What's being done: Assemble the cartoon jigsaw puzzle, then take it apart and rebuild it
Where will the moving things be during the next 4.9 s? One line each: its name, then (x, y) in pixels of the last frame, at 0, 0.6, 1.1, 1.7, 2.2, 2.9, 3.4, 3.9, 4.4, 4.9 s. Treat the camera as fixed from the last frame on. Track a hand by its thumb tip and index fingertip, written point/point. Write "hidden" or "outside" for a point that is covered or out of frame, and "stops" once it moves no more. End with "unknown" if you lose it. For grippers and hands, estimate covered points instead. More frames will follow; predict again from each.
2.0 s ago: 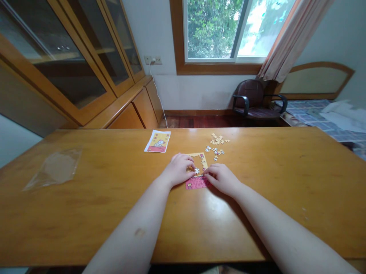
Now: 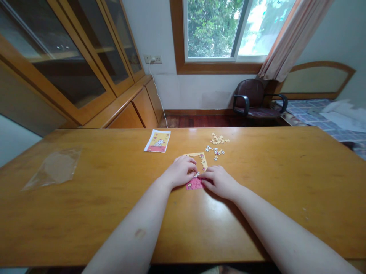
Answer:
white puzzle piece with dark lines: (216, 158) (216, 159) (217, 164) (214, 167) (202, 176) stops
right hand: (202, 181)/(198, 179) (221, 163)/(216, 160) (219, 163)/(218, 164) (216, 168)/(215, 169) (204, 177)/(204, 176) stops

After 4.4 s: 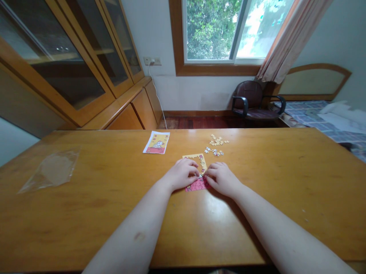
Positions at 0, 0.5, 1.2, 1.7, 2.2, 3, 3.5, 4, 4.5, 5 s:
yellow patterned puzzle piece: (221, 153) (221, 153) (221, 153) (221, 153) (221, 153) (222, 156) (222, 158) (221, 162) (217, 166) (214, 166)
left hand: (198, 178)/(198, 178) (198, 178)/(198, 179) (198, 178)/(198, 178) (195, 172)/(198, 166) (189, 165)/(187, 156) (189, 165)/(187, 156) stops
right hand: (206, 177)/(205, 179) (206, 176)/(205, 179) (206, 176)/(206, 180) (214, 165)/(212, 164) (218, 160)/(223, 151) (224, 158)/(226, 160) (226, 159)/(226, 160) (226, 163)/(225, 165) (219, 167)/(220, 167) (216, 172)/(217, 173)

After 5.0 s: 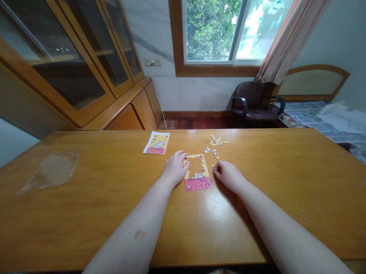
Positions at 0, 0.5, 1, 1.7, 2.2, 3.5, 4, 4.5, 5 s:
yellow patterned puzzle piece: (213, 166) (213, 166) (212, 169) (208, 170) (204, 174) (192, 172) (184, 162) (188, 171) (187, 174)
left hand: (187, 162)/(188, 155) (188, 162)/(188, 156) (188, 162)/(188, 155) (186, 164)/(186, 159) (192, 169)/(195, 164) (189, 170)/(194, 174) (183, 163)/(183, 163) (187, 172)/(191, 173) (189, 176)/(190, 173)
right hand: (216, 172)/(216, 173) (213, 168)/(212, 167) (216, 172)/(217, 172) (211, 172)/(210, 173) (206, 174)/(206, 176) (201, 183)/(199, 178) (199, 187)/(196, 177) stops

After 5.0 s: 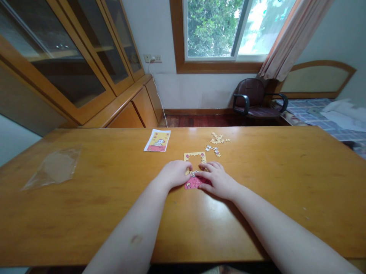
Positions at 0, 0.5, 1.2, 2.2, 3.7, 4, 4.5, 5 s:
white puzzle piece with dark marks: (208, 148) (208, 148) (208, 148) (208, 148) (208, 148) (208, 148) (213, 154) (213, 155)
left hand: (190, 174)/(191, 171) (190, 173)/(190, 172) (188, 173)/(192, 174) (189, 169)/(188, 158) (189, 160)/(189, 157) stops
right hand: (199, 187)/(195, 175) (198, 189)/(195, 174) (198, 189)/(195, 174) (211, 164)/(214, 151) (214, 157)/(218, 148) (207, 157)/(208, 146) (214, 158)/(212, 158) (215, 161)/(211, 159)

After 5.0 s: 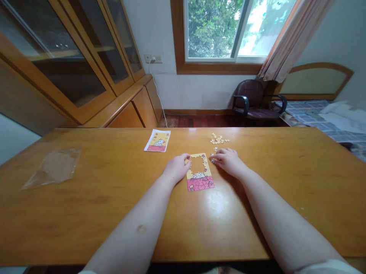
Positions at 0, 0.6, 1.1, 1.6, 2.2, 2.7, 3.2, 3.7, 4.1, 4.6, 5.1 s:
white and yellow puzzle piece: (213, 160) (214, 163) (204, 171) stops
left hand: (190, 162)/(189, 158) (190, 162)/(189, 159) (190, 162)/(190, 158) (190, 162)/(190, 158) (196, 171)/(201, 170) (196, 172)/(202, 171) (197, 174)/(203, 174) (196, 169)/(201, 168) (195, 167)/(199, 166) stops
right hand: (214, 161)/(211, 160) (214, 167)/(215, 167) (207, 173)/(205, 173) (206, 170)/(204, 171) (206, 171)/(203, 172) (210, 167)/(207, 169) (209, 173)/(204, 174) (223, 155)/(222, 156) (219, 156)/(221, 156) (215, 156)/(216, 158) (214, 157)/(216, 157)

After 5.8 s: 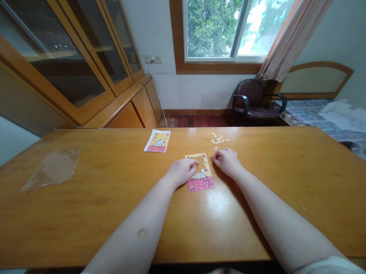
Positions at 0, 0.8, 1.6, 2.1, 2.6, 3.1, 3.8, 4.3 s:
white puzzle piece with dark marks: (212, 158) (201, 169) (201, 172) stops
left hand: (196, 166)/(199, 166) (197, 172)/(199, 171) (198, 174)/(199, 171) (198, 173)/(198, 171) (198, 173)/(198, 171) (196, 171)/(196, 171) stops
right hand: (215, 159)/(215, 160) (206, 170)/(206, 171) stops

